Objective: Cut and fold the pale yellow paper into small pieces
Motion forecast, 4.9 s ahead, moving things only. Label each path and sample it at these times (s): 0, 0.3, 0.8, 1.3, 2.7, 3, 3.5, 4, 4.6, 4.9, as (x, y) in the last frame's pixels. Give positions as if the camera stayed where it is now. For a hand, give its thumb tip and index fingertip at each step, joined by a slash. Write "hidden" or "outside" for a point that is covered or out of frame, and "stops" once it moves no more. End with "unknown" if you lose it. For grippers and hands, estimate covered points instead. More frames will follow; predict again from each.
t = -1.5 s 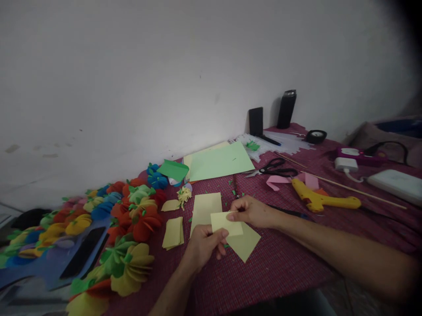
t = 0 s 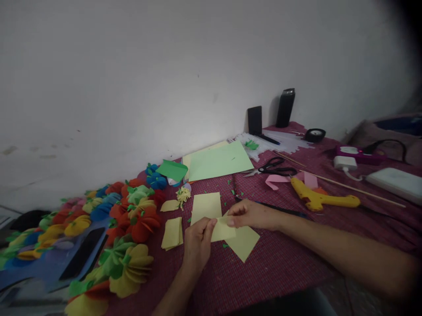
pale yellow paper piece: (223, 229) (227, 228) (223, 226) (209, 221) (224, 225) (225, 218) (226, 225) (217, 222) (220, 226) (220, 227)
left hand: (214, 222)/(212, 236) (216, 223)/(217, 235) (213, 224)/(216, 226) (199, 219)/(203, 224) (222, 234)/(223, 243) (208, 226)/(208, 236) (228, 235)/(229, 245) (215, 231)/(215, 242) (228, 237)/(229, 242) (231, 240)/(232, 242)
right hand: (229, 226)/(233, 231) (228, 245)/(229, 242) (230, 239)/(235, 244) (234, 225)/(236, 230) (234, 236)/(241, 241) (235, 230)/(241, 236) (234, 241)/(235, 244) (235, 231)/(238, 234) (233, 237)/(235, 241) (233, 239)/(236, 243)

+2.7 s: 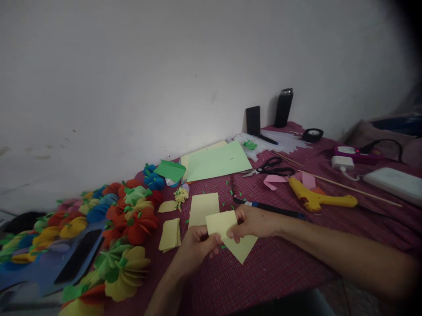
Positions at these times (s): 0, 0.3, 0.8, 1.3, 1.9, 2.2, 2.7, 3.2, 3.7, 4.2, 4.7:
pale yellow paper piece: (222, 226) (223, 219) (224, 226) (215, 223) (218, 227) (218, 228) (221, 216) (217, 228) (210, 226) (222, 229) (223, 226)
left hand: (220, 235)/(221, 245) (206, 227)/(206, 237) (226, 236)/(227, 246) (213, 233)/(213, 244) (226, 238)/(226, 243) (228, 241)/(229, 243) (206, 231)/(203, 238) (226, 238)/(226, 244) (219, 235)/(218, 241) (222, 240)/(226, 249) (227, 239)/(233, 243)
right hand: (232, 237)/(238, 242) (233, 231)/(239, 237) (232, 242)/(233, 246) (233, 232)/(236, 236) (231, 238)/(233, 242) (231, 240)/(234, 244) (233, 226)/(238, 231) (230, 239)/(234, 243) (233, 228)/(234, 232) (229, 217)/(231, 222) (230, 241)/(233, 244)

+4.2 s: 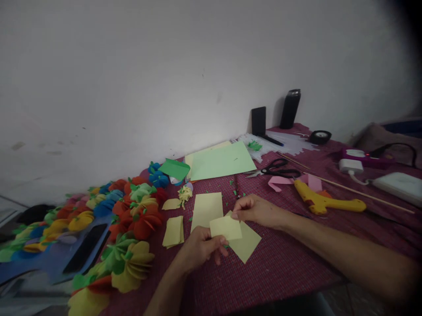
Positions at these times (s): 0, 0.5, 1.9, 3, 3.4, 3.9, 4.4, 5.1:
pale yellow paper piece: (226, 228) (227, 225) (227, 220) (168, 228) (173, 228) stops
left hand: (225, 238)/(229, 247) (231, 237)/(236, 242) (219, 233)/(221, 241) (162, 231)/(155, 221) (166, 232)/(162, 224) (171, 238)/(172, 232) (177, 231)/(172, 222) (210, 241)/(213, 224)
right hand: (233, 216)/(235, 221) (234, 240)/(236, 243) (239, 229)/(244, 236) (239, 236)/(242, 242) (239, 237)/(242, 242) (239, 237)/(242, 242) (238, 229)/(240, 235) (233, 226)/(222, 214)

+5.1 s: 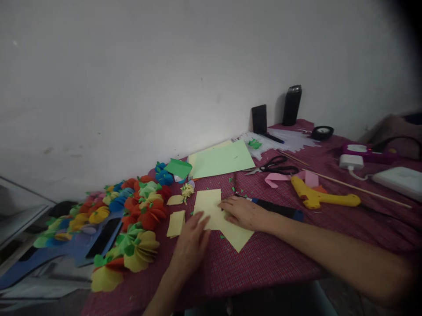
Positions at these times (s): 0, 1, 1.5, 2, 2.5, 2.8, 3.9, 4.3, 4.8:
pale yellow paper piece: (236, 233) (235, 231) (233, 229) (224, 211) (223, 214) (221, 213) (217, 211) (217, 212) (216, 217)
left hand: (206, 231)/(209, 216) (222, 225)/(219, 206) (219, 223)/(218, 203) (218, 211)/(220, 216) (212, 209)/(216, 205) (209, 210)/(213, 205) (216, 210)/(207, 197) (217, 211)/(212, 200) (217, 211)/(221, 214)
right hand: (229, 219)/(219, 208) (227, 217)/(225, 216) (227, 218)/(218, 203) (225, 200)/(224, 198) (226, 204)/(220, 204) (227, 203)/(222, 207) (223, 209)/(225, 217) (223, 210)/(227, 219) (222, 216)/(231, 226)

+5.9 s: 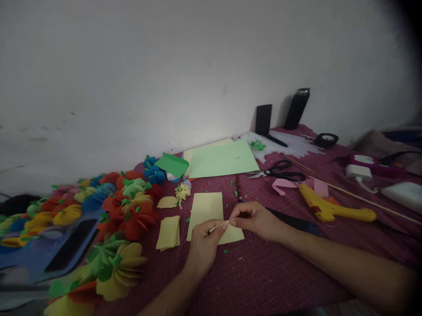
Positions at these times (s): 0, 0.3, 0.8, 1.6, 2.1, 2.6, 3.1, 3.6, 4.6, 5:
pale yellow paper piece: (228, 233) (224, 229) (232, 233) (235, 238) (231, 235) (224, 228) (223, 218) (223, 222) (233, 240) (231, 239)
left hand: (226, 224)/(233, 225) (221, 222)/(227, 223) (226, 224)/(235, 227) (226, 228)/(229, 237) (220, 224)/(222, 234) (216, 219)/(217, 229) (223, 222)/(227, 226) (225, 224)/(229, 226) (229, 230)/(233, 239) (227, 230)/(231, 239)
right hand: (231, 221)/(232, 225) (235, 214)/(236, 216) (234, 220)/(235, 224) (233, 226)/(233, 228) (238, 215)/(239, 219) (233, 229)/(237, 236) (234, 220)/(237, 228) (233, 229)/(236, 238) (233, 226)/(234, 232) (236, 223)/(237, 229)

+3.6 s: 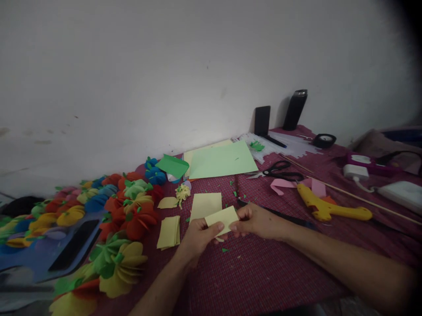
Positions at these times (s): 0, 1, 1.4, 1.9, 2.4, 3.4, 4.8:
pale yellow paper piece: (222, 221) (231, 239) (229, 238) (228, 239) (233, 239) (227, 237) (234, 241)
left hand: (223, 223)/(227, 225) (228, 229)/(232, 237) (225, 228)/(229, 238) (225, 229)/(230, 236) (222, 230)/(226, 238) (220, 226)/(222, 238) (225, 229)/(226, 242)
right hand: (232, 228)/(234, 236) (232, 225)/(233, 231) (235, 222)/(235, 228) (232, 223)/(233, 228) (234, 223)/(236, 230) (237, 211)/(239, 217) (233, 225)/(233, 230)

